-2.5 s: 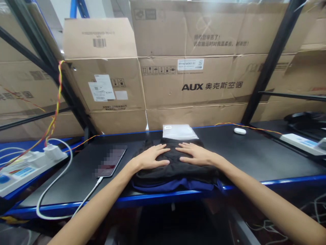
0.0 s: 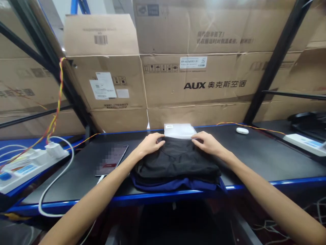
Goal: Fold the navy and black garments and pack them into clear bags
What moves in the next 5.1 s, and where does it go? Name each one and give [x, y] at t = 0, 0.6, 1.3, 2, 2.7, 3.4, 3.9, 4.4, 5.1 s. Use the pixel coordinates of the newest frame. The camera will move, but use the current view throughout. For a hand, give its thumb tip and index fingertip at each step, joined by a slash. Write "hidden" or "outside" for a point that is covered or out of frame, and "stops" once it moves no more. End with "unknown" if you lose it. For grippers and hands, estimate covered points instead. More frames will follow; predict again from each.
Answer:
black garment: [176, 158] [176, 156] [177, 163] [176, 159] [171, 160] [176, 160] [189, 162] [185, 159] [204, 162]
left hand: [166, 141]/[166, 137] [163, 140]/[166, 140] [155, 161]/[158, 155] [151, 149]/[150, 151] [144, 154]/[131, 162] [161, 145]/[162, 139] [186, 164]/[186, 161] [167, 158]/[159, 158] [208, 172]/[206, 158]
right hand: [193, 141]/[190, 140] [200, 143]/[195, 142] [208, 160]/[203, 156] [202, 152]/[203, 152] [177, 167]/[171, 155] [187, 162]/[183, 153] [201, 159]/[195, 151] [200, 160]/[195, 153] [218, 163]/[212, 157]

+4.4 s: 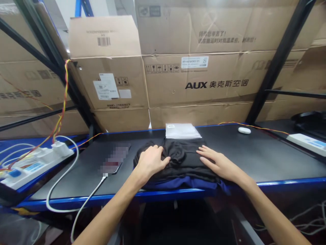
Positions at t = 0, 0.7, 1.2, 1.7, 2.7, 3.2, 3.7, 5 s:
black garment: [186, 158] [205, 162] [196, 158] [196, 159] [195, 159] [196, 159] [191, 155] [181, 146]
clear plastic bag: [182, 131] [182, 131] [182, 131] [182, 131] [171, 140] [168, 140] [171, 140] [175, 140]
left hand: [168, 157]/[161, 157] [209, 171]/[207, 157] [169, 163]/[169, 152] [170, 150]/[171, 144] [165, 152]/[174, 148] [165, 147]/[164, 151] [167, 149]/[169, 143] [167, 149]/[170, 149]
right hand: [201, 159]/[196, 152] [219, 162]/[213, 156] [199, 157]/[191, 147] [197, 164]/[189, 152] [202, 164]/[188, 152] [199, 159]/[190, 154] [193, 158]/[184, 152] [177, 155]/[176, 148]

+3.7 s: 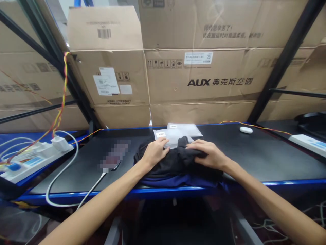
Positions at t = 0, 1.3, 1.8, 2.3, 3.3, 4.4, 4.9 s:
black garment: [192, 153] [182, 144] [180, 140] [179, 139] [176, 138] stops
left hand: [168, 147]/[170, 141] [167, 147]/[170, 147] [167, 150]/[170, 150] [167, 150]/[170, 150] [162, 145]/[166, 145] [183, 152]/[183, 150] [182, 151]/[179, 152]
right hand: [194, 157]/[184, 151] [177, 153]/[176, 146] [177, 145]/[172, 142] unknown

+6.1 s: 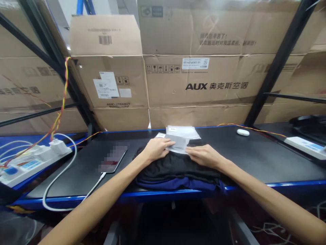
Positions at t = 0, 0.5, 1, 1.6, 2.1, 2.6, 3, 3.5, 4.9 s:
black garment: [175, 142] [152, 133] stops
clear plastic bag: [173, 143] [149, 134] stops
left hand: [166, 149]/[174, 143] [154, 138]/[152, 134] [161, 144]/[163, 138] [169, 160]/[173, 148] [168, 148]/[170, 143] [164, 141]/[164, 141] [161, 146]/[164, 146] [160, 154]/[164, 153] [145, 150]/[137, 151]
right hand: [190, 155]/[185, 154] [187, 158]/[182, 153] [186, 160]/[180, 151] [183, 161]/[177, 148] [185, 151]/[180, 146] [195, 143]/[193, 144] [198, 149]/[194, 148] [202, 159]/[196, 154] [196, 151]/[197, 150]

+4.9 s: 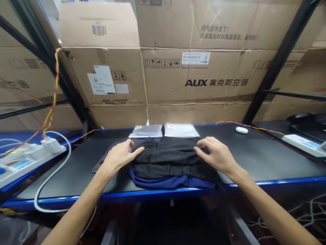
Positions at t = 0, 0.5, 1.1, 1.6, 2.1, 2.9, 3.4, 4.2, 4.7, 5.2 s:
black garment: [172, 157] [169, 157] [179, 158] [187, 159] [185, 157] [200, 158] [194, 157] stops
clear plastic bag: [181, 130] [181, 130] [181, 130] [181, 130] [181, 130] [181, 130] [181, 130] [181, 130] [172, 135] [170, 136]
left hand: [143, 148]/[135, 149] [141, 153]/[133, 155] [172, 145]/[173, 141] [181, 154]/[181, 157] [165, 154]/[158, 157] [206, 168]/[202, 150] [166, 163]/[167, 150] [168, 142]/[172, 138] [159, 147]/[167, 145] [158, 150]/[167, 146]
right hand: [196, 149]/[196, 148] [169, 170]/[163, 156] [192, 158]/[187, 150] [199, 157]/[193, 149] [200, 157]/[195, 149] [214, 153]/[207, 148] [193, 165]/[183, 151] [195, 168]/[184, 151] [201, 165]/[185, 151] [201, 163]/[185, 151]

